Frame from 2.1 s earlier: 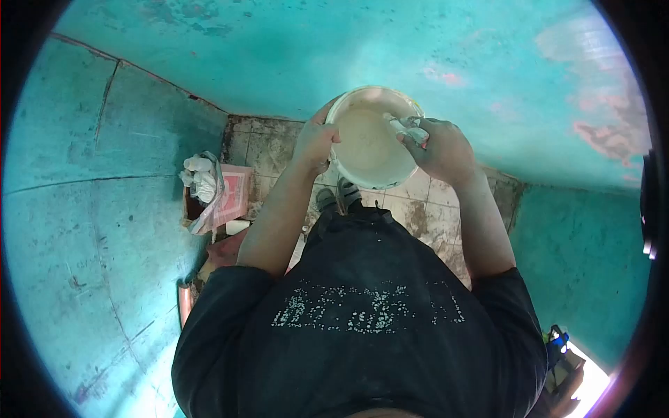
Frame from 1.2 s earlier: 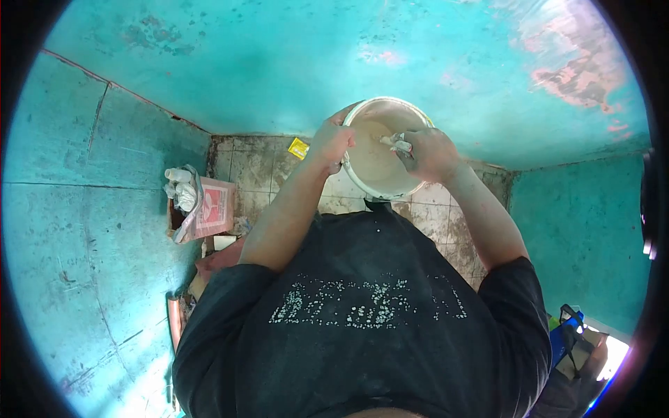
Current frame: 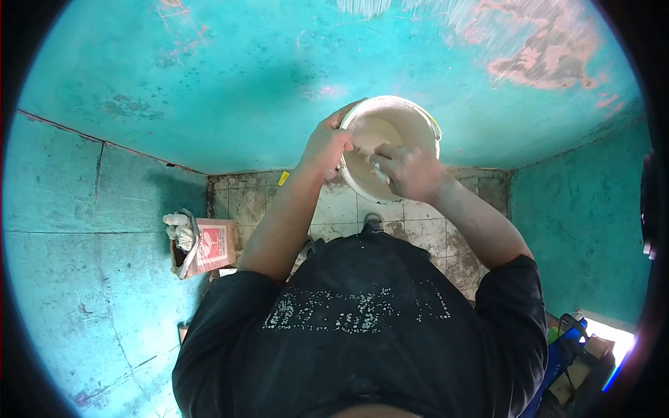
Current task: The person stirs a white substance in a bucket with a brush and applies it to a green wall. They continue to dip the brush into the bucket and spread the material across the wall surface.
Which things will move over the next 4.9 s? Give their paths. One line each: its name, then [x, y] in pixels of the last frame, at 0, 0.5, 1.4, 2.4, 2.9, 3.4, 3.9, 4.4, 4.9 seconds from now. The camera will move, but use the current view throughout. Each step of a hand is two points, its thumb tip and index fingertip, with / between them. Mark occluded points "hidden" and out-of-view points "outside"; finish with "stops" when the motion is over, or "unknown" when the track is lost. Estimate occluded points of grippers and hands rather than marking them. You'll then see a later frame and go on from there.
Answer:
white plastic paint bucket: [389, 148] [377, 140] [374, 124] [371, 116] [379, 105] [398, 98] [407, 107] [395, 108] [380, 110]
paint-covered flat brush: [374, 161] [367, 153] [377, 124] [372, 123] [373, 96] [399, 94] [413, 130] [405, 115] [381, 137]
left hand: [352, 142]/[363, 103] [338, 133]/[352, 96] [331, 119]/[346, 79] [329, 114]/[343, 72] [333, 99]/[348, 57] [345, 92]/[363, 42] [354, 100]/[374, 46] [344, 106]/[362, 53] [329, 109]/[343, 53]
right hand: [391, 170]/[377, 157] [381, 170]/[366, 154] [393, 144]/[383, 131] [390, 142]/[375, 124] [396, 122]/[381, 105] [416, 120]/[404, 99] [434, 148]/[425, 133] [422, 137]/[416, 118] [400, 151]/[393, 133]

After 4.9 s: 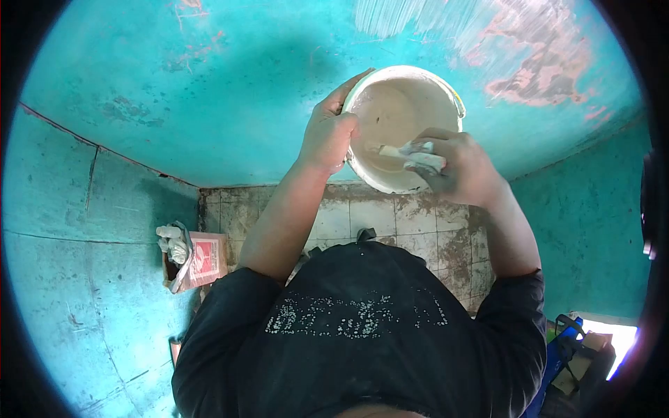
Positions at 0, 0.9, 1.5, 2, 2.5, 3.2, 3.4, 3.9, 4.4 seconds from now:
white plastic paint bucket: [401, 130] [391, 130] [384, 137] [377, 137] [363, 128] [348, 127] [344, 126] [334, 126] [333, 130]
paint-covered flat brush: [402, 155] [394, 135] [379, 154] [377, 153] [373, 130] [360, 130] [349, 149] [348, 128] [336, 153]
left hand: [355, 126]/[368, 73] [345, 129]/[358, 75] [339, 138]/[350, 83] [331, 139]/[341, 85] [317, 135]/[324, 82] [301, 132]/[311, 78] [299, 129]/[307, 75] [290, 132]/[298, 80] [290, 136]/[298, 86]
right hand: [419, 168]/[413, 151] [408, 156]/[405, 139] [396, 166]/[388, 150] [390, 164]/[387, 148] [389, 151]/[385, 133] [376, 149]/[368, 133] [361, 155]/[356, 143] [363, 150]/[358, 133] [347, 167]/[339, 155]

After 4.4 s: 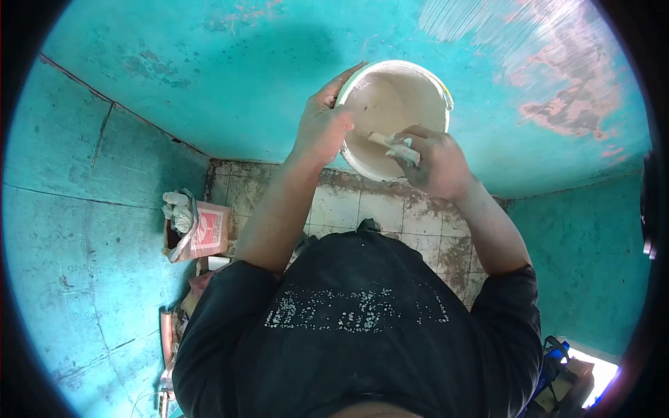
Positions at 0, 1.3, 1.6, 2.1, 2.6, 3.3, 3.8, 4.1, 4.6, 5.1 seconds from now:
white plastic paint bucket: [393, 121] [386, 133] [382, 134] [375, 131] [364, 130] [325, 119] [308, 110] [310, 104] [304, 105] [310, 109]
paint-covered flat brush: [390, 144] [383, 157] [384, 148] [367, 168] [365, 153] [333, 130] [307, 147] [316, 119] [300, 150] [315, 135]
left hand: [349, 118]/[363, 69] [341, 131]/[355, 77] [336, 134]/[348, 79] [328, 131]/[338, 77] [318, 132]/[328, 77] [283, 117]/[290, 70] [268, 109]/[279, 64] [267, 107]/[277, 62] [265, 105]/[272, 62] [269, 109]/[279, 64]
right hand: [398, 160]/[394, 146] [394, 171]/[394, 159] [391, 161]/[394, 150] [382, 186]/[376, 168] [378, 171]/[372, 151] [341, 147]/[337, 131] [321, 168]/[314, 148] [329, 140]/[324, 119] [323, 164]/[311, 146] [336, 150]/[323, 134]

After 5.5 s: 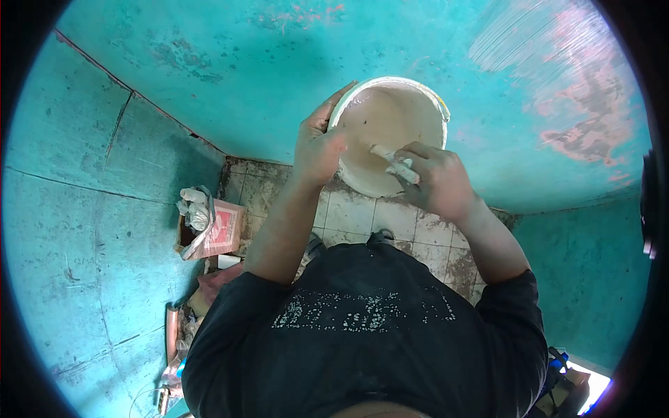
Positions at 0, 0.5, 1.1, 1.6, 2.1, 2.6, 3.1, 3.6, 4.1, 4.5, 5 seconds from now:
white plastic paint bucket: [388, 137] [396, 142] [404, 144] [412, 144] [403, 150] [401, 152] [398, 148] [398, 158] [367, 148] [376, 149] [379, 145]
paint-covered flat brush: [390, 159] [384, 171] [391, 178] [415, 148] [389, 160] [388, 151] [387, 195] [414, 176] [407, 149] [395, 154] [401, 145]
left hand: [346, 131]/[355, 87] [359, 136]/[367, 90] [370, 134]/[375, 94] [375, 133]/[381, 91] [366, 142]/[375, 99] [357, 149]/[369, 101] [355, 147]/[364, 99] [363, 156]/[368, 118] [339, 152]/[337, 115] [344, 155]/[346, 118] [347, 150]/[348, 109]
right hand: [403, 177]/[397, 162] [399, 188]/[395, 176] [406, 192]/[399, 178] [425, 166]/[425, 153] [388, 169]/[389, 157] [403, 173]/[401, 154] [404, 214]/[400, 193] [422, 175]/[431, 171] [418, 144]/[417, 146] [392, 149]/[402, 143] [406, 146]/[412, 145]

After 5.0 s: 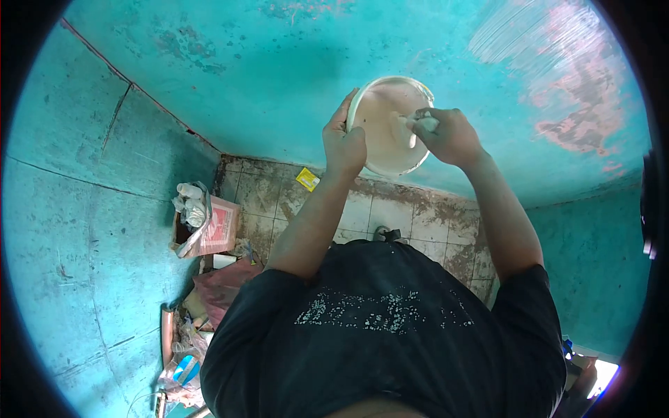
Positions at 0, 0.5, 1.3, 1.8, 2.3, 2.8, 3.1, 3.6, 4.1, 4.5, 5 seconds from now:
white plastic paint bucket: [390, 126] [399, 134] [430, 130] [449, 129] [457, 138] [448, 141] [449, 147] [434, 143] [426, 139] stops
paint-covered flat brush: [411, 126] [406, 141] [448, 152] [464, 155] [480, 152] [428, 163] [441, 131] [430, 163] [424, 169] [426, 165] [458, 156]
left hand: [359, 131]/[361, 92] [365, 123]/[366, 87] [398, 120]/[403, 87] [422, 136]/[426, 82] [423, 150]/[427, 87] [411, 151]/[416, 87] [414, 158]/[417, 90] [403, 157]/[402, 91] [394, 155]/[388, 87] [392, 157]/[389, 90] [397, 156]/[389, 94]
right hand: [416, 127]/[421, 127] [416, 147]/[407, 139] [476, 151]/[466, 147] [480, 163]/[475, 156] [488, 164]/[493, 147] [436, 180]/[432, 158] [448, 155]/[445, 133] [433, 177]/[437, 158] [432, 186]/[433, 165] [439, 189]/[435, 166] [480, 153]/[470, 152]

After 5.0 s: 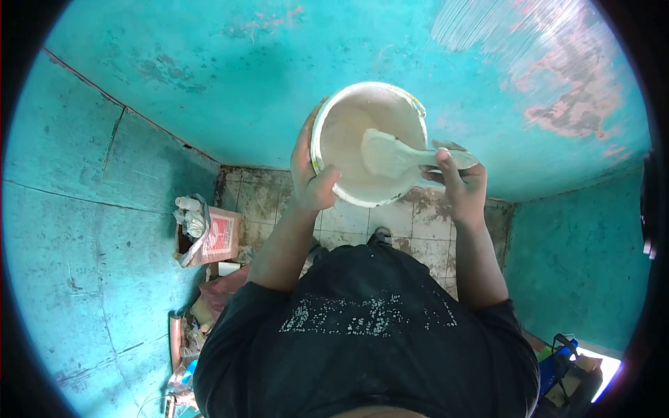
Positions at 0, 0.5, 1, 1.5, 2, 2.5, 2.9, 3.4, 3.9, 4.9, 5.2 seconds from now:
white plastic paint bucket: [369, 144] [399, 155] [381, 151] [350, 149] [340, 158] [344, 136] [381, 102] [370, 111] [344, 135] [313, 153] [310, 153]
paint-covered flat brush: [410, 157] [408, 177] [398, 148] [397, 161] [381, 158] [392, 153] [459, 70] hidden [427, 28] hidden outside
left hand: [334, 166]/[325, 103] [363, 163]/[365, 106] [346, 168]/[334, 106] [323, 174]/[310, 108] [305, 173]/[305, 119] [303, 147]/[304, 95] [330, 104]/[338, 56] [322, 115]/[330, 70] [300, 140]/[307, 99] [272, 162]/[280, 118] [270, 163]/[275, 121]
right hand: [434, 151]/[427, 151] [407, 182]/[408, 173] [417, 117]/[414, 129] [410, 138]/[415, 148] [388, 136]/[393, 147] [441, 143]/[428, 149] [519, 91]/[486, 78] unknown

